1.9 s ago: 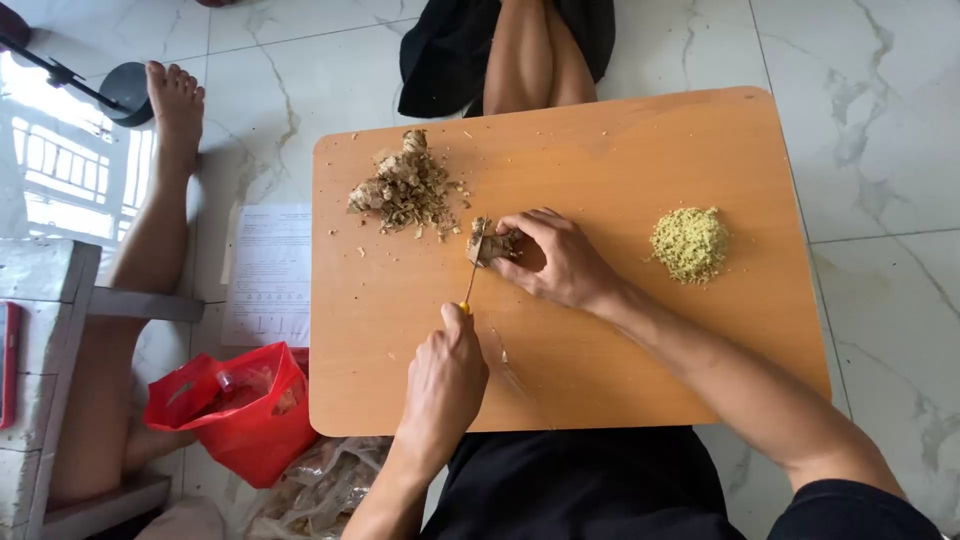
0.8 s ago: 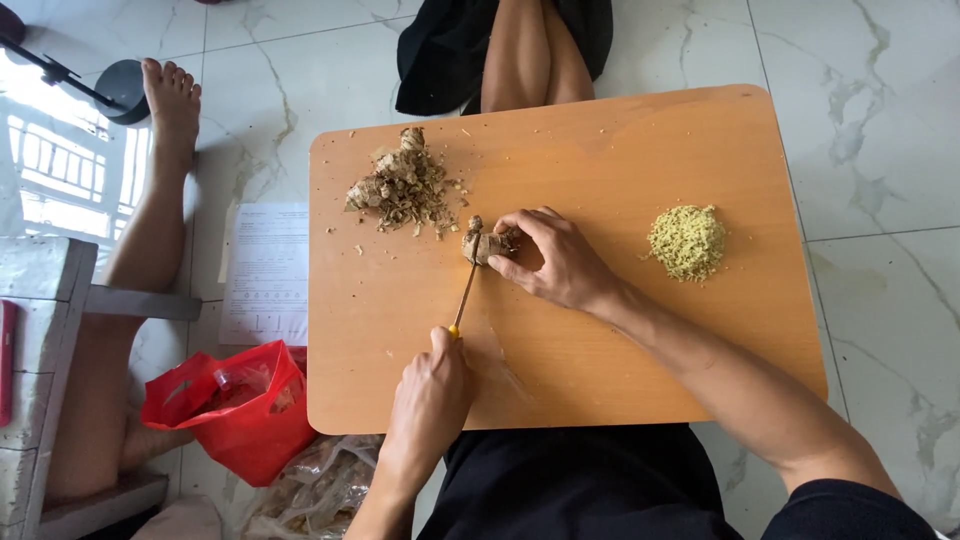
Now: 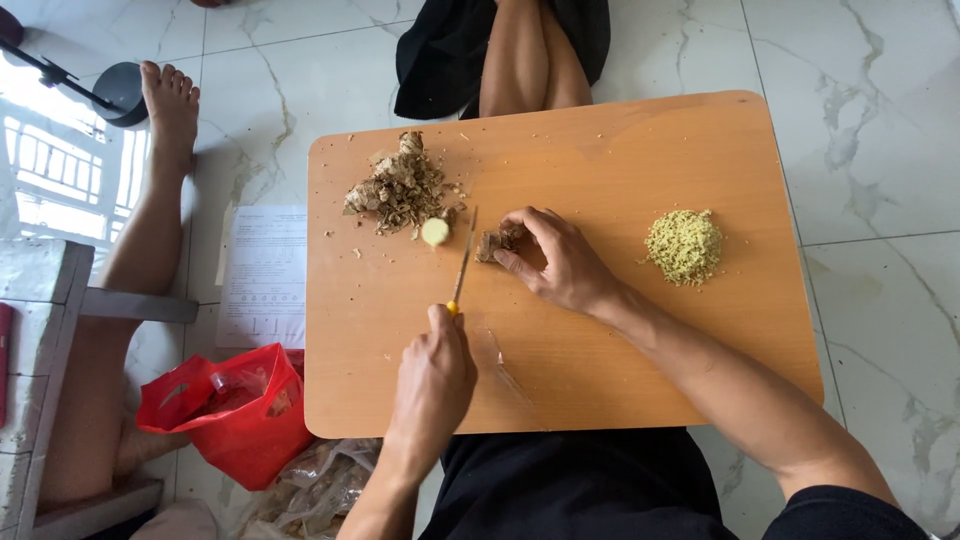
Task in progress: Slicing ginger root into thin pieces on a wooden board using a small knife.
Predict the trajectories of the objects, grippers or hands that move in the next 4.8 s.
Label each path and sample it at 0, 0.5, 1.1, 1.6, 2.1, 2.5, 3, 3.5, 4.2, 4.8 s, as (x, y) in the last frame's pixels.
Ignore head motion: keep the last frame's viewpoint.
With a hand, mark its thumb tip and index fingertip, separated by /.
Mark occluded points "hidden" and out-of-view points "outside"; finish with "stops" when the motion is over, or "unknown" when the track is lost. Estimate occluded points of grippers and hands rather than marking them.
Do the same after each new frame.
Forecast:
small knife with yellow handle: (459, 280) (479, 283) (480, 284) (480, 282) (488, 250) (478, 279) (481, 282) (478, 292) (473, 292) (475, 279)
left hand: (463, 326)/(455, 324) (482, 325)/(470, 338) (481, 325)/(472, 338) (484, 324)/(472, 337) (482, 300)/(471, 285) (475, 330)/(467, 321) (481, 341)/(469, 330) (477, 354)/(465, 339) (470, 338)/(458, 345) (475, 324)/(460, 332)

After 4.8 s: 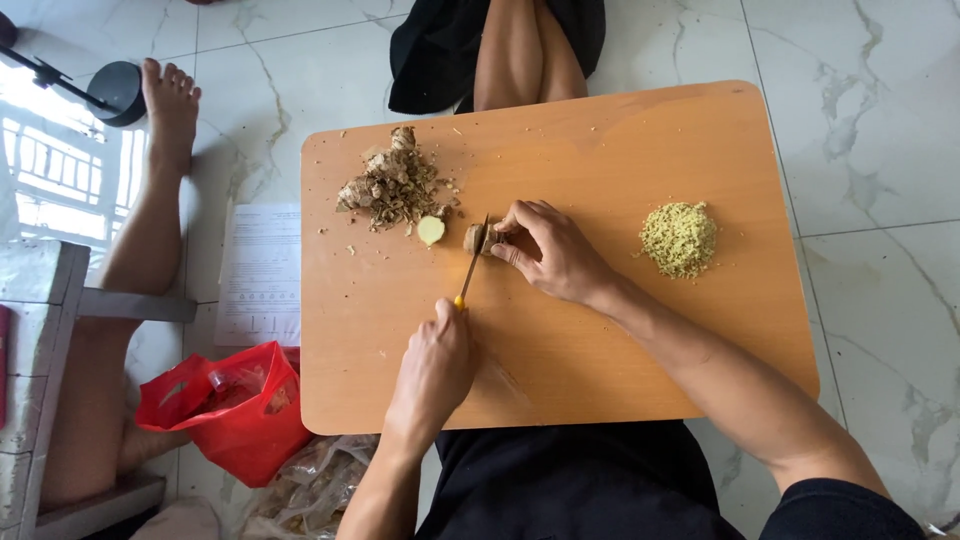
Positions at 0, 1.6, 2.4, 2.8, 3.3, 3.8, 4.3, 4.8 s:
small knife with yellow handle: (468, 276) (478, 279) (487, 245) (483, 263) (481, 280) (478, 287) (478, 293) (474, 302)
thick oval ginger slice: (473, 239) (459, 224) stops
left hand: (469, 321)/(454, 329) (475, 312)/(460, 304) (484, 290)/(468, 279) (481, 313)/(470, 305) (478, 324)/(468, 331) (477, 342)/(467, 336) (473, 346)/(468, 345) (471, 351)/(460, 357)
right hand: (494, 251)/(506, 236) (504, 231)/(512, 232) (503, 231)/(510, 233) (506, 232)/(513, 234) (508, 232)/(513, 233) (503, 233)/(511, 234) (504, 235)/(510, 236) (513, 232)/(518, 229)

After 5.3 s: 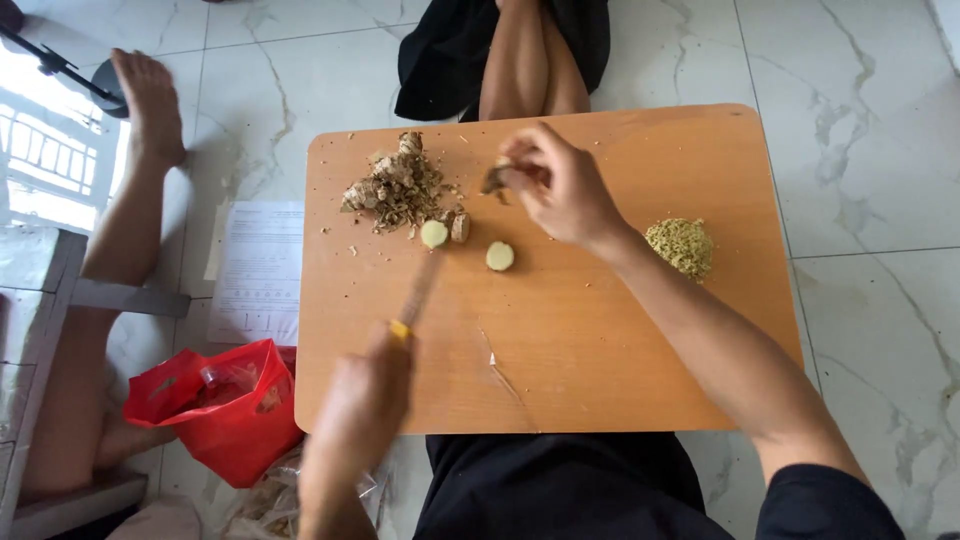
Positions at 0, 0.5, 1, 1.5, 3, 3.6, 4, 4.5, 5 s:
small knife with yellow handle: (417, 297) (421, 134) (424, 143) (368, 140) (286, 168) (452, 155) (539, 195) (562, 205) (561, 204)
thick oval ginger slice: (461, 226) (454, 219) (422, 223) (391, 215) (386, 204) stops
round ginger slice: (499, 256) (499, 256) (533, 172) (531, 170) (390, 183) (537, 198) (563, 195) (553, 200) (550, 201)
left hand: (394, 351)/(389, 323) (452, 219)/(408, 195) (442, 223)/(416, 211) (402, 209)/(383, 202) (418, 197)/(375, 211) (495, 202)/(500, 184) (521, 226)/(525, 180) (537, 232)/(541, 185) (533, 233)/(540, 191)
right hand: (502, 169)/(500, 155) (464, 189)/(459, 176) (518, 178)/(515, 169) (543, 183)/(517, 128) (436, 162)/(421, 137) (541, 197)/(537, 172) (559, 199)/(556, 177) (549, 219)/(547, 192) (548, 222)/(545, 196)

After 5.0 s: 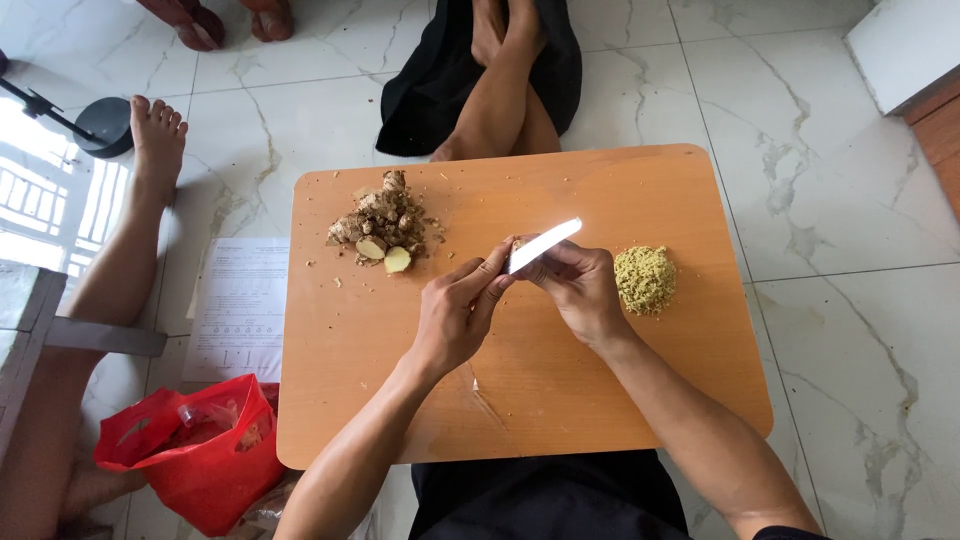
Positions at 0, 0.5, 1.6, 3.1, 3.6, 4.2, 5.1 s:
small knife with yellow handle: (533, 251) (530, 256) (533, 250) (433, 218) (541, 259) (540, 255) (536, 252)
left hand: (507, 278)/(513, 239) (508, 281)/(517, 239) (512, 283)/(517, 249) (455, 243)/(467, 230) (517, 283)/(523, 237) (515, 281)/(525, 241) (517, 283)/(521, 251)

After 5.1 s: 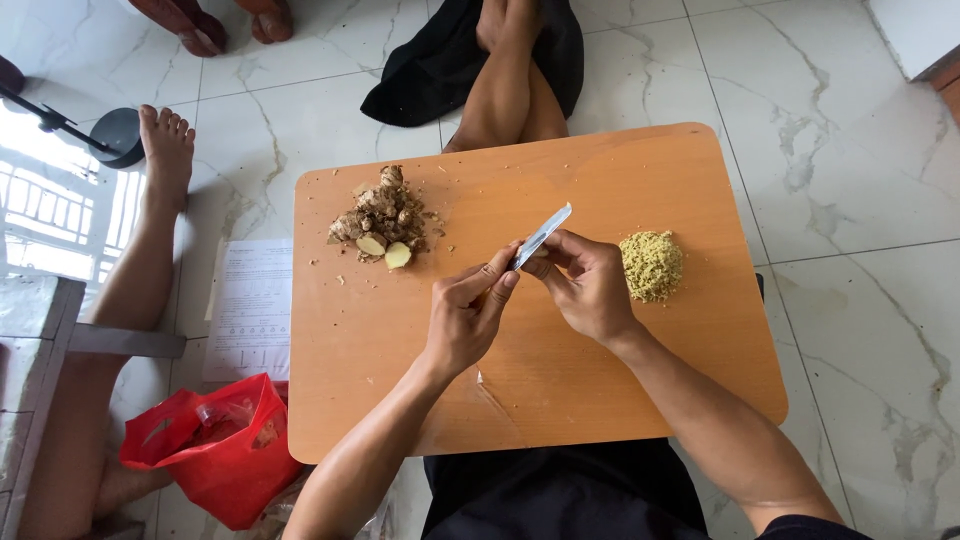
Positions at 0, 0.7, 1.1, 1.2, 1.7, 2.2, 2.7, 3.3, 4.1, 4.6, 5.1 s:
small knife with yellow handle: (531, 246) (399, 194) (525, 247) (528, 248) (530, 250) (532, 249) (532, 244) (397, 192) (531, 252) (532, 250) (534, 260)
left hand: (513, 279)/(516, 246) (409, 235)/(409, 204) (502, 270)/(501, 226) (507, 273)/(509, 229) (506, 275)/(513, 233) (506, 275)/(513, 238) (503, 269)/(512, 237) (402, 226)/(416, 208) (510, 279)/(517, 239) (507, 278)/(513, 239) (509, 282)/(518, 247)
right hand: (523, 264)/(522, 250) (524, 252)/(523, 232) (531, 250)/(527, 228) (528, 251)/(523, 223) (532, 254)/(528, 216) (533, 256)/(522, 222) (533, 255)/(521, 226) (533, 245)/(520, 222) (528, 256)/(531, 232) (532, 254)/(519, 247) (538, 260)/(514, 244)

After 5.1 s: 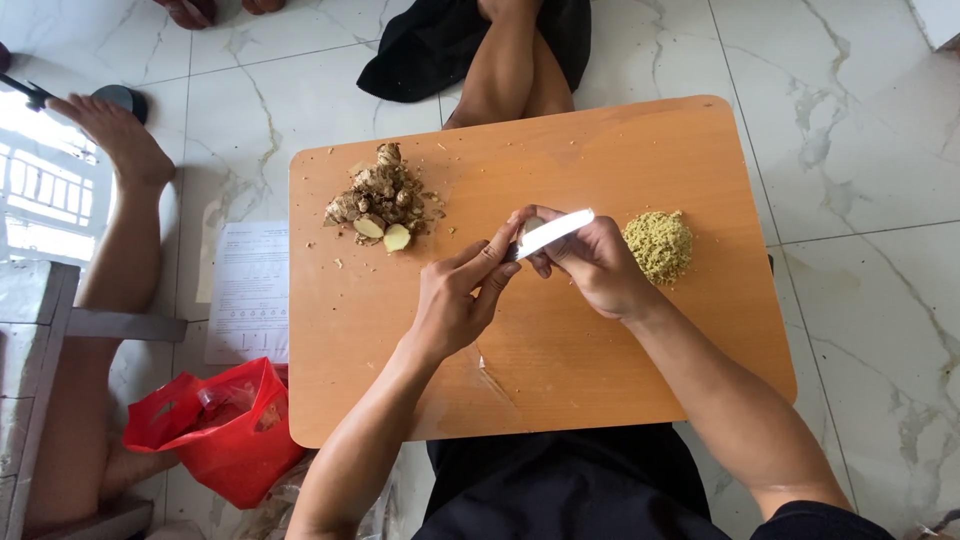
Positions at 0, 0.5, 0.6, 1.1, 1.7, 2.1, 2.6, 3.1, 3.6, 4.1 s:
small knife with yellow handle: (540, 239) (541, 245) (541, 246) (540, 243) (541, 247) (544, 252) (537, 236) (385, 168) (526, 229) (540, 238)
left hand: (513, 262)/(523, 224) (513, 268)/(525, 227) (513, 268)/(525, 227) (513, 270)/(525, 233) (514, 275)/(527, 235) (512, 275)/(527, 236) (513, 267)/(523, 229) (393, 207)/(382, 182) (494, 248)/(486, 197) (512, 259)/(520, 215)
right hand: (544, 238)/(518, 221) (547, 242)/(519, 219) (545, 243)/(520, 220) (547, 243)/(519, 225) (545, 248)/(518, 224) (546, 250)/(520, 226) (545, 235)/(518, 208) (554, 224)/(544, 195) (547, 229)/(530, 197) (547, 232)/(524, 202)

